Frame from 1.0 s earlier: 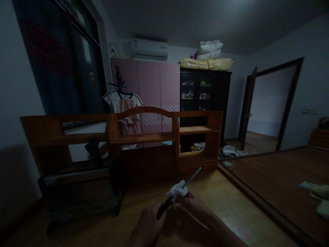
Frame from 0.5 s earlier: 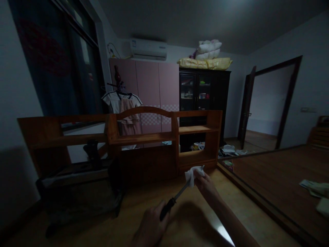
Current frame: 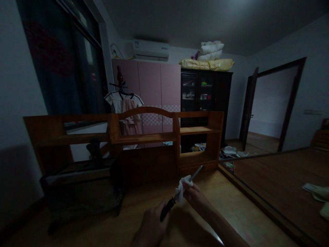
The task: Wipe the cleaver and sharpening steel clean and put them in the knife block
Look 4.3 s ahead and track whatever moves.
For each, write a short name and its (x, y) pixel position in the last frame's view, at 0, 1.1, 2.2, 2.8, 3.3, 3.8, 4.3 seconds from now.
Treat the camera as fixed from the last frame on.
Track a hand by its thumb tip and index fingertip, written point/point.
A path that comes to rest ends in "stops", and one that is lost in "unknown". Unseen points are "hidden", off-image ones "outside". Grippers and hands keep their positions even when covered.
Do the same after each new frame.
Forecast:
sharpening steel with black handle: (180, 191) (182, 194) (186, 196) (180, 193) (179, 193) (181, 192) (181, 189)
white wipe: (184, 187) (196, 176) (207, 174) (183, 185) (179, 188) (190, 178) (183, 183)
left hand: (167, 212)/(169, 206) (166, 213)/(168, 206) (170, 216)/(172, 210) (166, 213)/(168, 207) (167, 205)/(170, 207) (172, 208)/(171, 203) (169, 209)/(170, 202)
right hand: (185, 183)/(183, 185) (196, 173)/(195, 177) (206, 171)/(205, 172) (184, 183)/(181, 184) (180, 189)/(177, 189) (194, 173)/(190, 175) (187, 180)/(183, 181)

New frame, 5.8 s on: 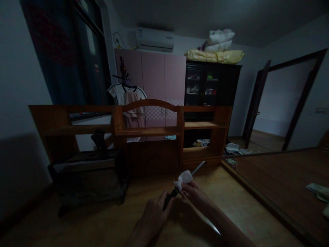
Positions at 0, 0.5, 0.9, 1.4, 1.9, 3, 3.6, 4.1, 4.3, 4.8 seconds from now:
sharpening steel with black handle: (183, 184) (188, 187) (188, 186) (186, 183) (184, 184) (184, 183) (189, 188) (182, 177) (178, 176) (171, 177)
white wipe: (184, 180) (201, 171) (211, 166) (203, 165) (186, 180) (185, 181) (209, 169) (180, 179) (179, 183) (182, 186)
left hand: (173, 200)/(172, 196) (176, 202)/(174, 200) (174, 203)/(173, 201) (174, 200)/(172, 195) (174, 200)/(172, 195) (173, 199)/(172, 196) (177, 204)/(175, 200) (173, 193)/(172, 198) (169, 190)/(170, 198) (165, 188)/(165, 194)

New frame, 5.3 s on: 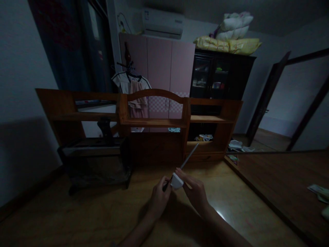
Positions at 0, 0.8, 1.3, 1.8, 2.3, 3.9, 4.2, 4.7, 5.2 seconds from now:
sharpening steel with black handle: (181, 168) (182, 169) (176, 164) (186, 170) (185, 169) (181, 165) (181, 168) (181, 168) (172, 166)
white wipe: (176, 181) (179, 182) (183, 173) (182, 178) (183, 177) (185, 174) (182, 177) (183, 176) (183, 173)
left hand: (172, 182)/(173, 185) (173, 182)/(173, 186) (168, 177)/(168, 184) (174, 181)/(175, 184) (171, 178)/(174, 186) (169, 177)/(170, 181) (170, 178)/(171, 183) (172, 180)/(170, 187) (166, 176)/(165, 182)
right hand: (182, 182)/(176, 172) (185, 180)/(177, 174) (187, 172)/(183, 175) (183, 179)/(178, 174) (182, 178)/(177, 175) (183, 179)/(181, 175) (181, 182)/(178, 175) (183, 183)/(180, 178) (186, 178)/(185, 174)

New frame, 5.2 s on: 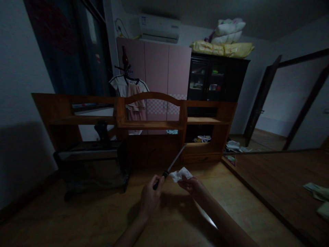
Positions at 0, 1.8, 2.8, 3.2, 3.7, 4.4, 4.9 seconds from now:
sharpening steel with black handle: (169, 168) (176, 168) (182, 171) (182, 173) (179, 170) (177, 172) (174, 168)
white wipe: (180, 175) hidden (177, 175) (178, 174) (178, 175) (189, 170) (176, 180)
left hand: (163, 178)/(162, 184) (167, 183)/(163, 180) (170, 180)/(171, 188) (172, 184)/(172, 189) (169, 185)/(166, 184) (168, 185)/(165, 184) (167, 182)/(163, 183)

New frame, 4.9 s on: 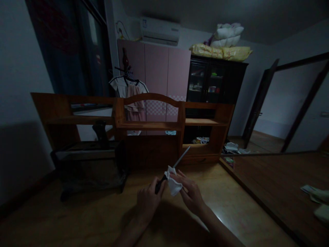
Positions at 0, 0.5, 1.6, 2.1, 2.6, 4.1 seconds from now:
sharpening steel with black handle: (172, 169) (169, 167) (170, 166) (182, 172) (179, 173) (181, 169)
white wipe: (173, 180) (179, 174) (176, 176) (175, 177) (174, 177) (173, 181)
left hand: (164, 183)/(160, 184) (162, 179)/(161, 184) (162, 179)/(161, 185) (167, 184)/(165, 191) (168, 186)/(166, 189) (165, 187)/(168, 181)
right hand: (178, 186)/(172, 177) (182, 179)/(179, 178) (180, 180)/(176, 179) (178, 183)/(174, 181) (177, 181)/(175, 183) (172, 187)/(170, 183)

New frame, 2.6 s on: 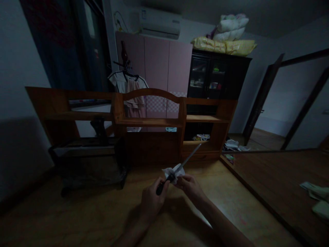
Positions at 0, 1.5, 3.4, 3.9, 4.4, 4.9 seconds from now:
sharpening steel with black handle: (179, 169) (181, 166) (150, 183) (153, 183) (155, 184) (155, 185)
white wipe: (174, 174) (173, 178) (172, 189) (178, 190) (178, 194) (173, 194)
left hand: (168, 183)/(166, 185) (165, 184)/(168, 178) unknown
right hand: (177, 178)/(175, 180) (172, 184)/(170, 180) (171, 185)/(174, 195) (177, 184)/(178, 193) (174, 183)/(173, 198) (171, 187)/(169, 190)

